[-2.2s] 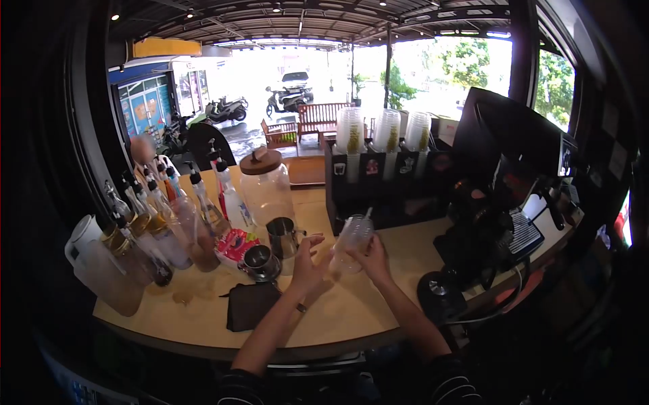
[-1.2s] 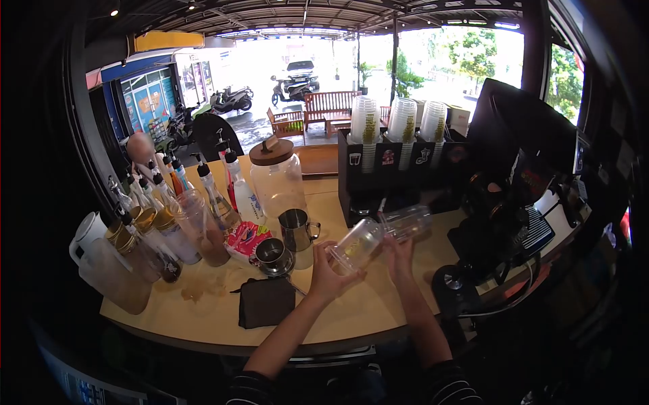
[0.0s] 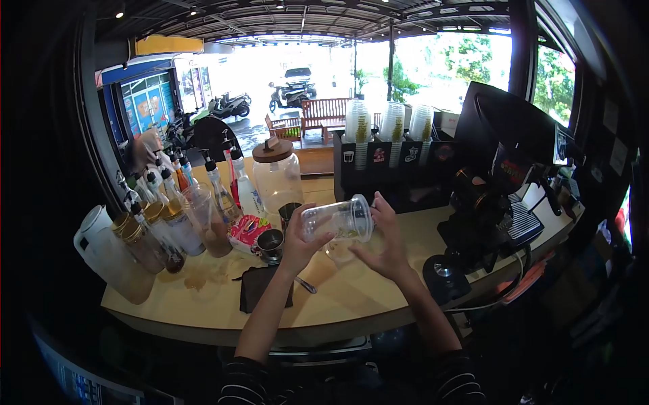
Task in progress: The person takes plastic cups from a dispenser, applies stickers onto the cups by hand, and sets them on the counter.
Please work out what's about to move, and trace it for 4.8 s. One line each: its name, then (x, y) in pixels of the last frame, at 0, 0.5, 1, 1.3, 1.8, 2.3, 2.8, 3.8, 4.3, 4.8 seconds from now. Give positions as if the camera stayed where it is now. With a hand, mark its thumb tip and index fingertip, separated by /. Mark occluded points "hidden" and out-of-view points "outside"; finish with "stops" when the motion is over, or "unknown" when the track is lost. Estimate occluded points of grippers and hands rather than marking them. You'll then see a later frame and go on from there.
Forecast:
clear plastic cup with yellow print: (337, 221) (339, 230) (345, 232) (346, 233) (349, 229) (356, 210) (405, 156) (392, 116) stops
clear plastic cup with yellow print: (340, 252) (340, 252) (340, 252) (340, 252) (340, 252) (340, 252) (340, 252) (340, 252) (340, 252) (343, 238)
left hand: (332, 234)/(315, 205) (336, 252)/(319, 217) (336, 253)/(331, 222) (334, 248)/(331, 222) (343, 241)/(333, 213) (360, 218)/(342, 193) (417, 172)/(403, 138) (398, 165)/(393, 139) (388, 167)/(381, 136) (357, 237)/(342, 211)
right hand: (357, 241)/(376, 202) (373, 222)/(363, 227) (377, 224)/(371, 230) (379, 225)/(372, 229) (383, 222)/(375, 226) (391, 221)/(386, 218) (405, 167)/(413, 132) (382, 112)/(387, 97) (383, 118)/(394, 94) (348, 216)/(349, 216)

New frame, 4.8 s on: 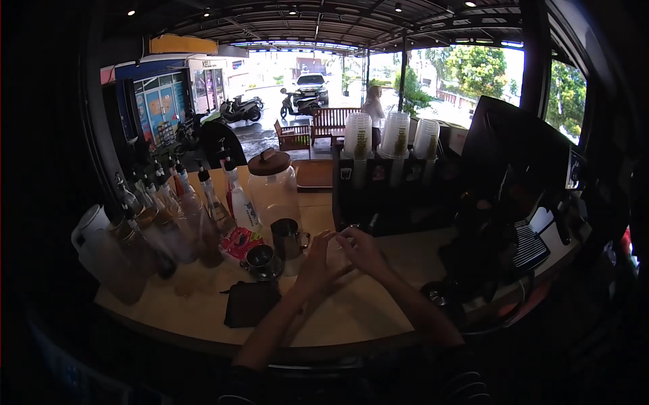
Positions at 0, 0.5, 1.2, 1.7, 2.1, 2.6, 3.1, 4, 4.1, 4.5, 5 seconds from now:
clear plastic cup with yellow print: (337, 257) (325, 242) (332, 256) (333, 261) (331, 254) (333, 256) (332, 257) (329, 239) (342, 231) (389, 121) (363, 112)
left hand: (348, 261)/(334, 233) (317, 255)/(302, 232) (319, 252)/(314, 247) (322, 257)/(317, 243) (325, 260)/(314, 243) (325, 261)/(317, 244) (328, 264)/(320, 244) (338, 254)/(313, 225) (352, 254)/(332, 218) (360, 178)/(335, 148) (359, 184)/(341, 153)
right hand: (339, 238)/(340, 238) (361, 244)/(356, 242) (358, 251)/(347, 249) (359, 251)/(347, 249) (361, 250)/(350, 245) (357, 251)/(351, 246) (357, 252)/(350, 249) (340, 253)/(364, 219) (337, 246)/(362, 204) (377, 126)/(409, 104) (351, 113)/(365, 88)

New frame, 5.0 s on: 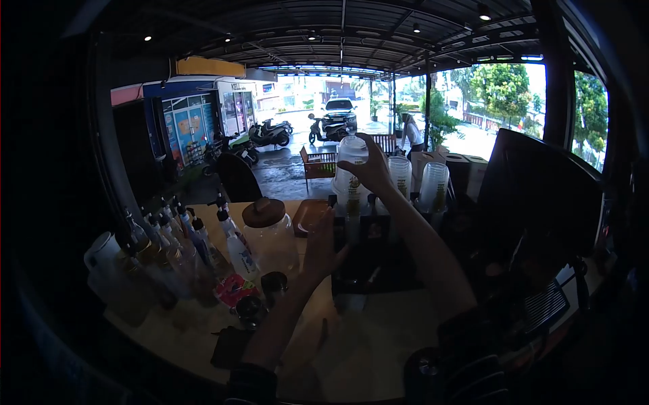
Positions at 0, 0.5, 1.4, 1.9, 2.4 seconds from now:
clear plastic cup with yellow print: (352, 164) (350, 181) (352, 181) (347, 187) (332, 196)
left hand: (350, 244)/(330, 211) (350, 245)/(332, 210) (353, 190)/(346, 164) (333, 237)/(322, 203) (301, 338)/(303, 310)
right hand: (339, 165)/(356, 134) (338, 185)/(354, 156) (347, 193)/(354, 160) (347, 210)/(355, 173) (322, 326)/(327, 320)

